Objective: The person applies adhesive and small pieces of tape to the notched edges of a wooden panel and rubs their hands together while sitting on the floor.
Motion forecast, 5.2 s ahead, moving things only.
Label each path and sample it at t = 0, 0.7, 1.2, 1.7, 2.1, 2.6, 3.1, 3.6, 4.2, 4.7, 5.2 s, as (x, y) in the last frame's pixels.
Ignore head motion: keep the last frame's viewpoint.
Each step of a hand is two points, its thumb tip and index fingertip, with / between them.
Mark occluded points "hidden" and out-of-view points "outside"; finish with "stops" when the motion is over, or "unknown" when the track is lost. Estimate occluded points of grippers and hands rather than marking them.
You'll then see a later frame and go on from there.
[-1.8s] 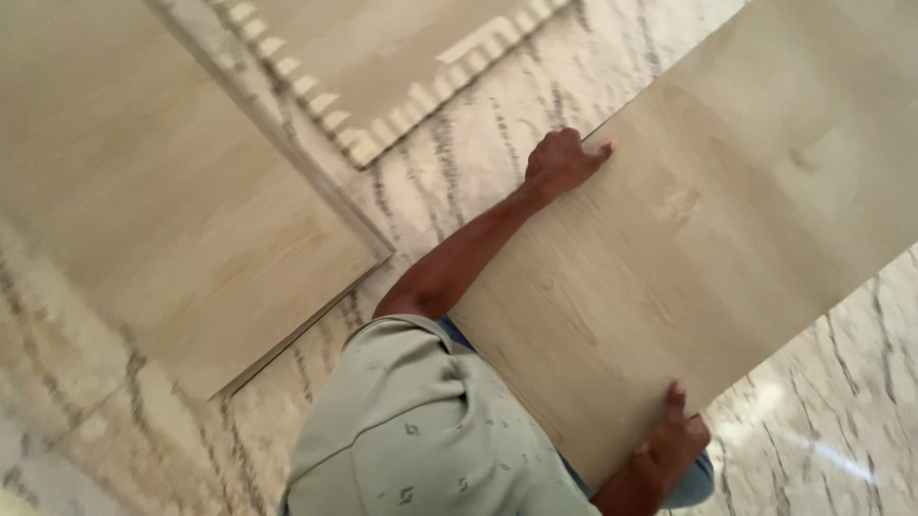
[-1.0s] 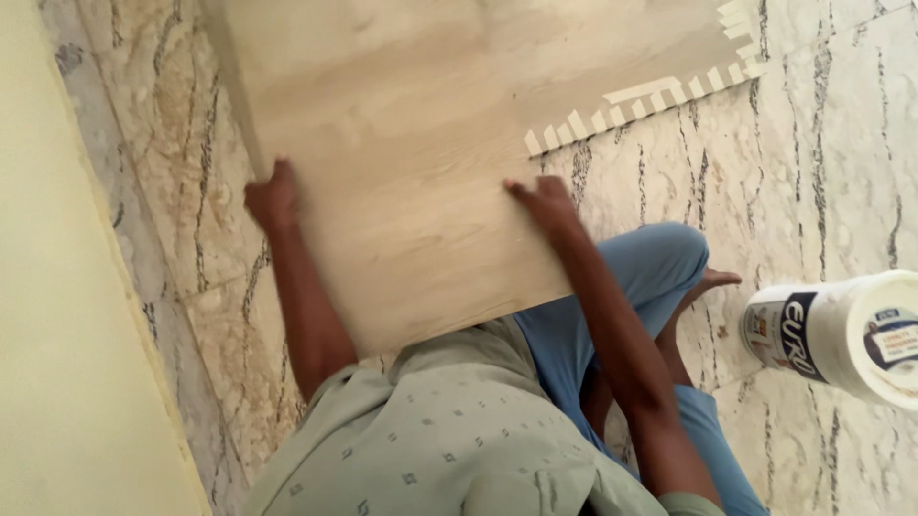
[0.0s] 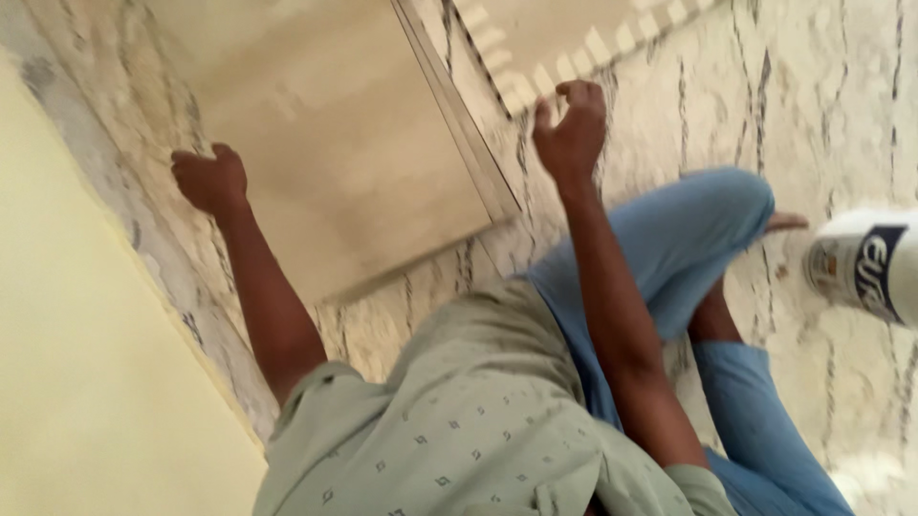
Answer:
plain light wood panel: (327, 122) (316, 101) (318, 95) (356, 42) stops
left hand: (223, 145)/(190, 158) (249, 159)/(254, 188) (253, 160)/(245, 185) (503, 95)/(503, 90) (567, 78)/(534, 68) (555, 75)/(525, 69) (529, 78)/(526, 85) (513, 90)/(510, 94) (504, 103)/(506, 108) (510, 100)/(509, 101) (501, 97)/(502, 100)
right hand: (544, 102)/(561, 92) (446, 176)/(475, 145) (451, 181)/(474, 154) (549, 165)/(545, 159) (629, 66)/(619, 69) (612, 78)/(612, 74) (597, 98)/(593, 94) (576, 103)/(581, 96) (568, 126)/(573, 116) stops

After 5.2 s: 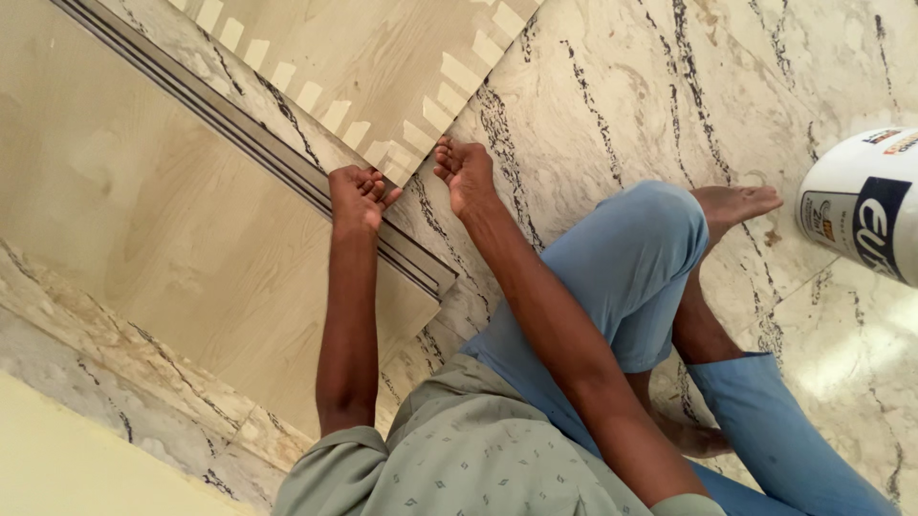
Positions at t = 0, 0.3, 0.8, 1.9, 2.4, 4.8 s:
left hand: (364, 174)/(368, 173) (365, 180)/(378, 173) (365, 180)/(381, 168) (370, 185)/(371, 185) (369, 176)/(370, 181) (428, 193)/(426, 200)
right hand: (451, 154)/(445, 142) (454, 166)/(447, 146) (456, 160)/(450, 144) outside (511, 46)/(510, 61) unknown

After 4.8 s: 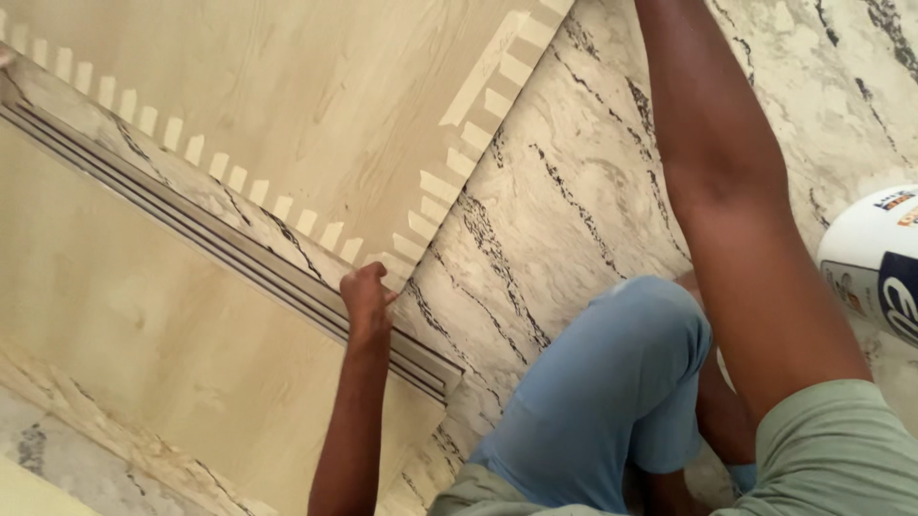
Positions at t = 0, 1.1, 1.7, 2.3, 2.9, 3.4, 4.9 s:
wood panel with taped edges: (294, 86) (358, 76) (350, 73) (360, 50) outside (372, 4) outside
left hand: (381, 269)/(383, 273) (422, 298)/(421, 298) (414, 302)/(412, 303) (408, 316)/(410, 313) (416, 300)/(416, 303) (379, 297)/(375, 303) (403, 289)/(422, 276)

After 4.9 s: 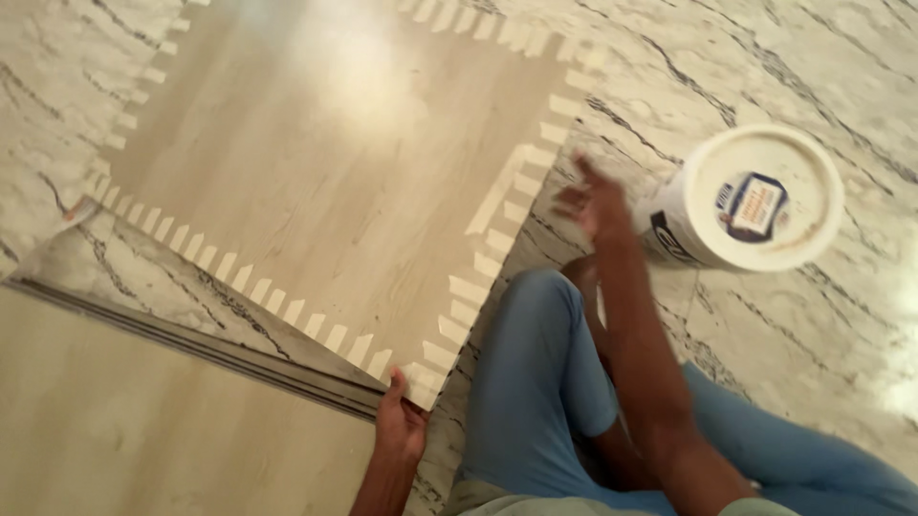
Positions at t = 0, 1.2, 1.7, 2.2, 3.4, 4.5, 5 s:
wood panel with taped edges: (344, 165) (512, 227) (499, 216) (508, 215) (596, 244) (546, 257) (550, 250)
left hand: (392, 367)/(411, 363) outside (256, 248)/(218, 242) (241, 246)/(219, 257) (237, 250)/(237, 272) (267, 176)/(272, 198) (280, 149)/(281, 169)
right hand: (581, 156)/(576, 168) (734, 320)/(726, 295) (706, 317)/(717, 301) (755, 336)/(763, 364) outside/(905, 394) unknown

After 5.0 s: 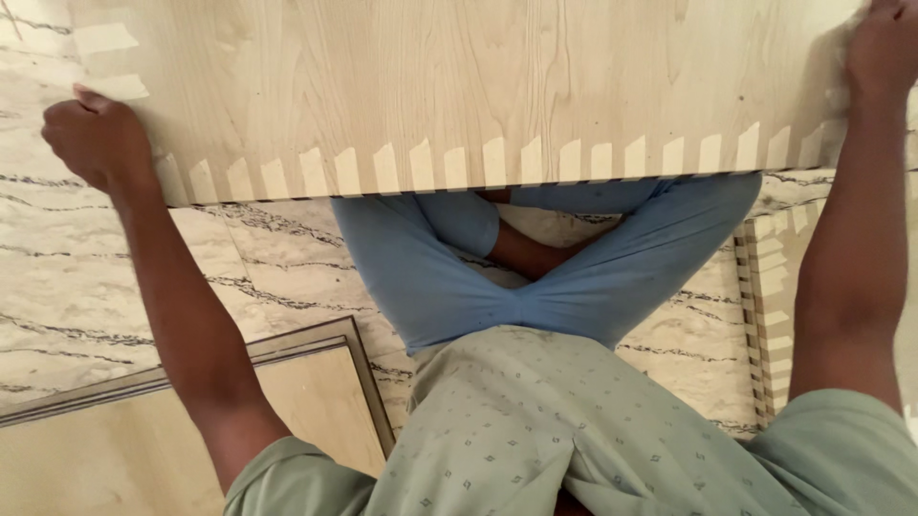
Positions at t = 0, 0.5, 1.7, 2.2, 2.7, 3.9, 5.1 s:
wood panel with taped edges: (473, 57) (448, 104) stops
bunch of masking tape strips: hidden hidden (519, 165) (505, 202) (463, 183) (460, 185) (431, 194)
left hand: (65, 80)/(89, 109) (198, 155)/(198, 144) (506, 140)/(514, 146) (502, 202)/(519, 198) (462, 183)/(512, 165) (462, 191)/(492, 182) (433, 202)/(473, 187)
right hand: outside (765, 93)/(761, 83) (528, 224)/(530, 221) (502, 109)/(505, 107) (498, 140)/(504, 144) (480, 128)/(488, 119) (430, 110)/(441, 116)

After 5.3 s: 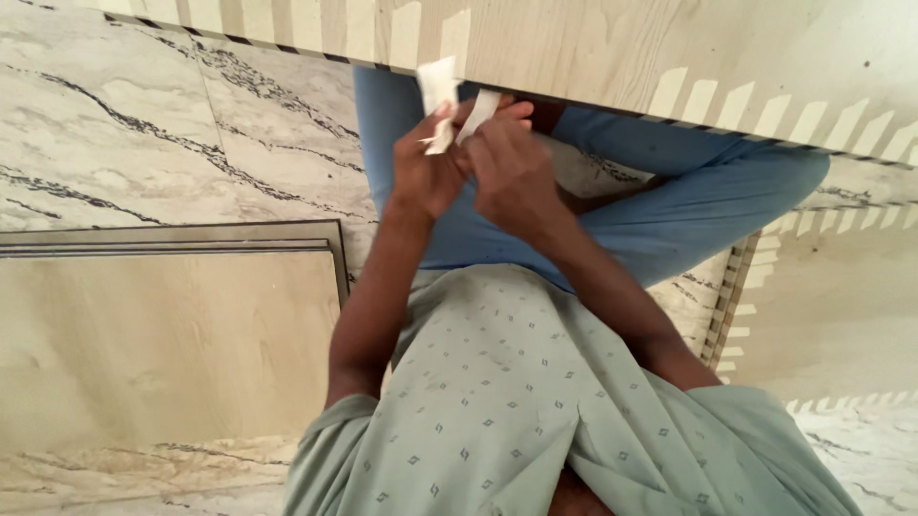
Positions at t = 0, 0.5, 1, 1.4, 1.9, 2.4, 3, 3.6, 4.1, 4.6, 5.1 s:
bunch of masking tape strips: (439, 100) (499, 126) (543, 144) (557, 136) (568, 174) (577, 168) (579, 151) (610, 129) (577, 119) (551, 133) (611, 137)
left hand: (451, 111)/(490, 104) (506, 82)/(512, 77) (553, 147)/(562, 155) (562, 137)/(621, 133) (571, 176)/(579, 179) (586, 170)/(598, 149) (583, 159)/(611, 136) (610, 143)/(634, 132) (570, 110)/(568, 108) (558, 132)/(561, 142) (607, 143)/(634, 132)
right hand: (479, 136)/(481, 135) (612, 121)/(680, 68) (615, 113)/(657, 91) (623, 143)/(626, 146) (591, 198)/(601, 183) (681, 84)/(704, 61) (685, 89)/(689, 88) (612, 184)/(612, 187) (676, 155)/(731, 116) (651, 121)/(699, 78) (674, 92)/(676, 96)

